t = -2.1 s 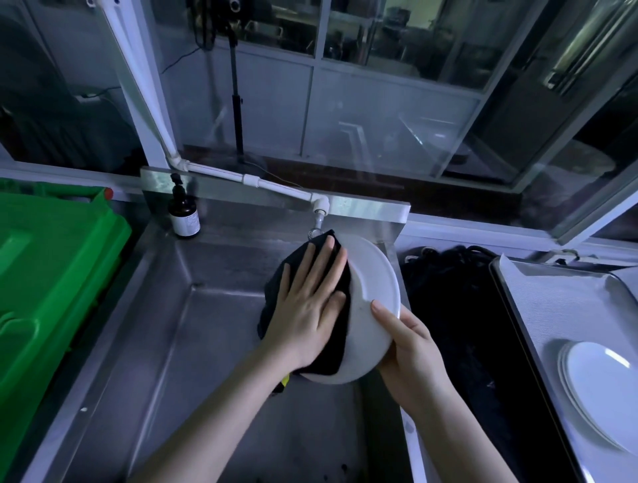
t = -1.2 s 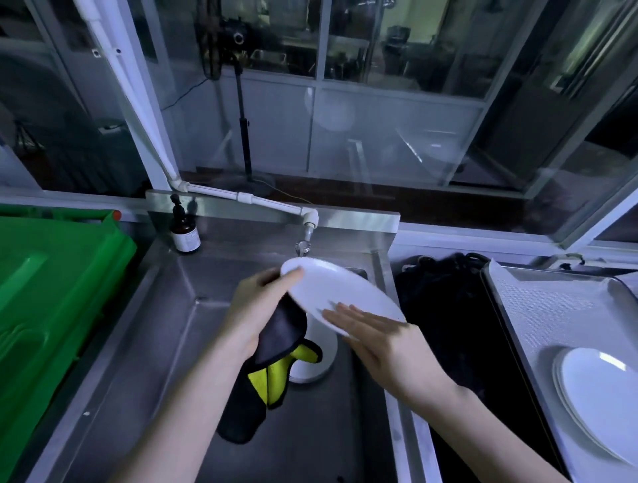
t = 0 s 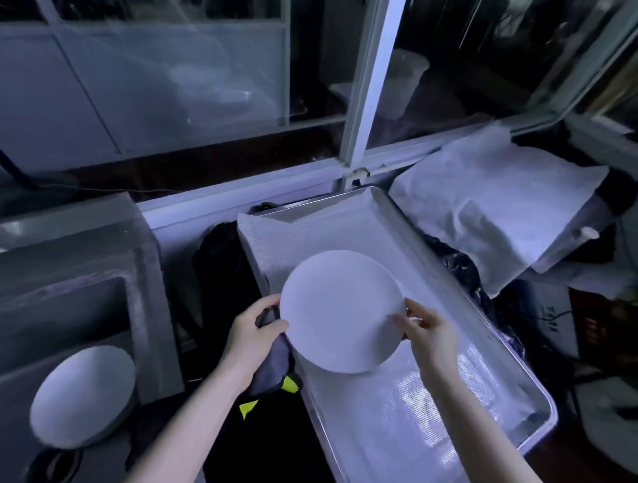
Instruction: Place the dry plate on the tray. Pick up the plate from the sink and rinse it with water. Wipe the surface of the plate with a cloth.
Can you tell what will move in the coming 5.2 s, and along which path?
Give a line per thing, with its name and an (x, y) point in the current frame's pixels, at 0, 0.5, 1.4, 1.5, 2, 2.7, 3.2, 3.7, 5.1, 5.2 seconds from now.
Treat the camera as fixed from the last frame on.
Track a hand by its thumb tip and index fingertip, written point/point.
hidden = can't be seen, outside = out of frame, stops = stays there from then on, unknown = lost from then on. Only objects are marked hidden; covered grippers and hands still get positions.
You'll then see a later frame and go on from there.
black and yellow cloth: (267, 370) (300, 370) (271, 379) (238, 386) outside outside (25, 409) (54, 398) outside outside
white plate: (343, 311) (369, 317) (366, 310) stops
white plate: (83, 396) (83, 396) (83, 396) (83, 396) (83, 396) (83, 396) (83, 396) (99, 390) outside outside
left hand: (285, 324)/(286, 296) (322, 328)/(337, 296) (287, 332)/(290, 307) (252, 334)/(253, 308) outside outside (22, 405)/(18, 387) (47, 400)/(47, 382) outside outside
right hand: (395, 321)/(394, 310) (418, 331)/(422, 334) (352, 326)/(355, 302) (297, 338)/(297, 309) outside (15, 411)/(29, 385) (104, 388)/(115, 356) (110, 381)/(135, 357) outside outside

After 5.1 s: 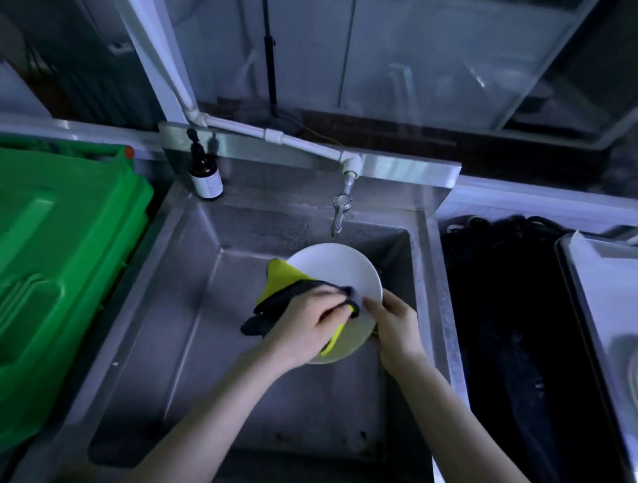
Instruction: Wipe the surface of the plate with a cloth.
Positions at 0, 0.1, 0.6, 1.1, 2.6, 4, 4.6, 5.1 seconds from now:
black and yellow cloth: (291, 299) (293, 301) (347, 305) (412, 326) (378, 338) (382, 349) (376, 356) (404, 353)
white plate: (331, 301) (337, 298) (385, 297) (455, 299) (490, 288) (466, 318) (467, 324) (452, 266)
left hand: (345, 304)/(351, 300) (342, 320)/(353, 308) (420, 344)/(432, 308) (458, 342)/(467, 282) (437, 274)/(433, 220) (401, 258)/(383, 237) (400, 262)/(397, 232) (375, 246)/(370, 243)
right hand: (364, 303)/(356, 299) (373, 305)/(365, 301) (429, 307)/(422, 304) (501, 307)/(493, 295) (532, 293)/(533, 272) (523, 257)/(519, 262) (506, 250)/(499, 261) (536, 255)/(524, 257)

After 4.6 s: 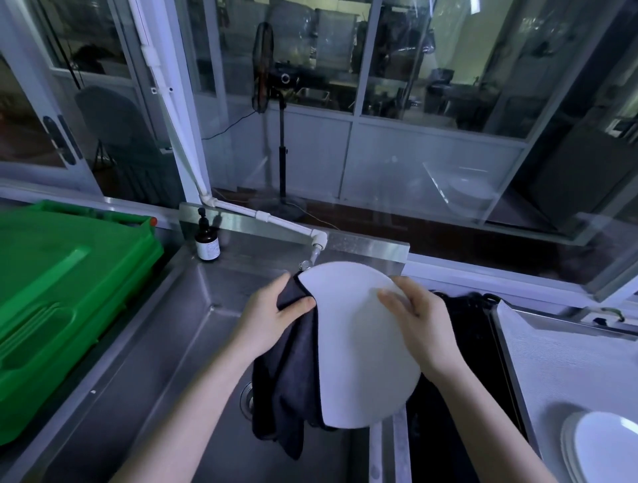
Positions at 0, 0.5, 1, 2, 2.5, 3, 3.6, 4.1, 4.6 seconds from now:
black and yellow cloth: (289, 367) (314, 369) (304, 356) (290, 358) (320, 386) (289, 359) (305, 349) (322, 396) (293, 360)
white plate: (354, 344) (347, 302) (376, 353) (360, 333) (349, 311) (368, 348) (366, 363) (344, 308) (358, 338)
left hand: (313, 297)/(312, 276) (298, 286)/(295, 283) (345, 295)/(334, 288) (319, 282)/(311, 287) (296, 291)/(298, 294) (328, 289)/(323, 293) (356, 300)/(328, 302) (293, 284)/(296, 287) (313, 289)/(309, 298)
right hand: (380, 291)/(377, 298) (405, 297)/(399, 298) (387, 281)/(413, 303) (383, 286)/(384, 291) (410, 294)/(407, 332) (375, 281)/(408, 307) (362, 299)/(382, 315) (397, 287)/(392, 310) (378, 278)/(394, 306)

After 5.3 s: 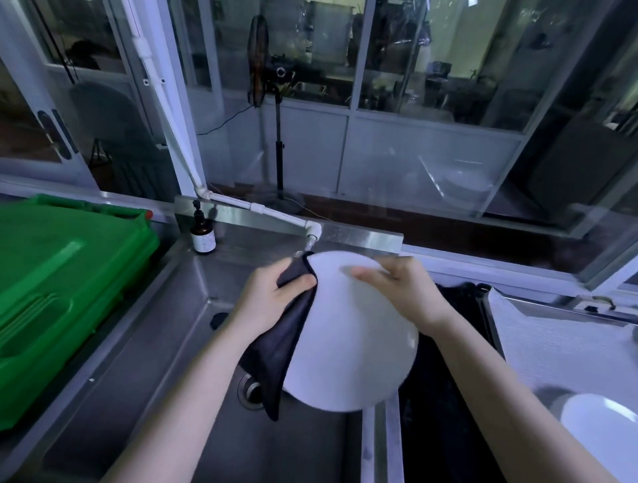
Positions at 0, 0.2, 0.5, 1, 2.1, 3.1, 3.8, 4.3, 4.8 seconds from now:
black and yellow cloth: (277, 344) (294, 360) (258, 364) (292, 362) (217, 270) (200, 293) (205, 282) (209, 287) (210, 284)
white plate: (347, 331) (332, 300) (340, 328) (311, 294) (259, 283) (273, 258) (252, 261) (245, 271) (245, 275)
left hand: (311, 276)/(303, 282) (283, 275)/(283, 280) (308, 273)/(293, 280) (264, 284)/(264, 283) (268, 287)/(275, 251) (244, 290)/(251, 259) (250, 288)/(265, 259) (246, 280)/(261, 248) (250, 276)/(267, 242)
right hand: (348, 266)/(375, 290) (380, 271)/(376, 296) (351, 279)/(357, 286) (360, 274)/(348, 295) (273, 262)/(270, 273) (299, 251)/(293, 252) (272, 258)/(263, 257) (261, 265)/(250, 262) (258, 263)/(251, 265)

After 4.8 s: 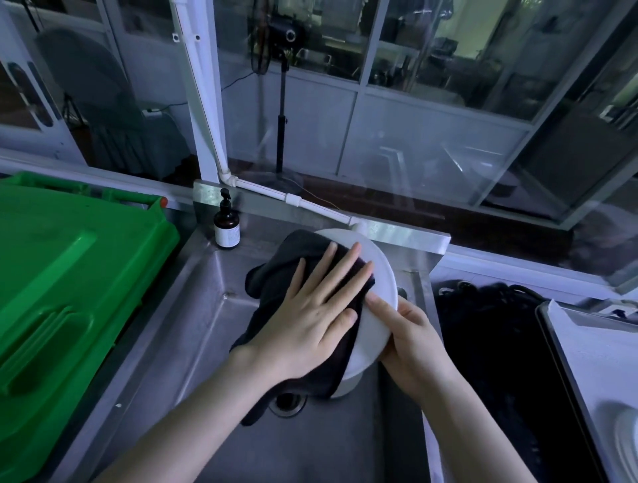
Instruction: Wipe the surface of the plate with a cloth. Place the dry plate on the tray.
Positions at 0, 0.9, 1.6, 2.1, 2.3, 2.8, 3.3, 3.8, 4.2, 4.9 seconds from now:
black and yellow cloth: (299, 314) (303, 335) (318, 341) (288, 388) (305, 349) (315, 354) (296, 341) (340, 426) (499, 454) outside
white plate: (344, 304) (351, 312) (368, 329) (377, 327) (377, 304) (376, 335) (382, 321) (457, 357) (618, 404) outside
left hand: (350, 306)/(369, 263) (372, 349)/(378, 303) (372, 330)/(383, 285) (322, 286)/(324, 250) (347, 322)/(350, 279) (341, 277)/(342, 244) (306, 288)/(316, 278) (380, 339)/(389, 316) (513, 373)/(518, 341) outside
right hand: (364, 291)/(346, 290) (387, 301)/(364, 296) (394, 314)/(370, 308) (413, 321)/(389, 314) (416, 301)/(392, 290) (401, 339)/(380, 332) (392, 351)/(380, 359) (453, 402)/(432, 370) outside outside

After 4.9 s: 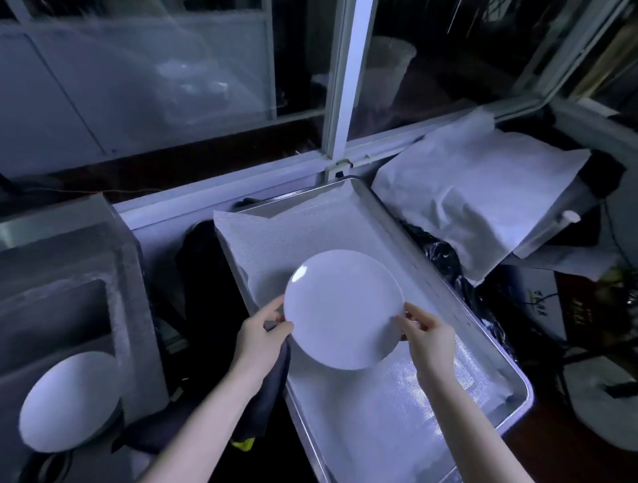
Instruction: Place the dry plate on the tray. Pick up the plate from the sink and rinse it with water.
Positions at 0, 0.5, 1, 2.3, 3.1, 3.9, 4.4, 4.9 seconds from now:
black and yellow cloth: (249, 398) (275, 387) (270, 395) outside outside (26, 415) outside outside
white plate: (344, 309) (357, 304) (355, 306) (111, 392) hidden hidden hidden hidden
white plate: (71, 400) (71, 400) (71, 400) (71, 400) (71, 400) (78, 396) (21, 412) outside
left hand: (289, 327)/(296, 294) (306, 320)/(309, 291) (303, 319)/(302, 290) outside outside (16, 417)/(12, 391) outside outside
right hand: (397, 325)/(399, 326) (405, 323)/(411, 328) (397, 320)/(396, 320) outside (75, 387)/(93, 363) (100, 383)/(111, 380) (57, 395)/(55, 380) outside

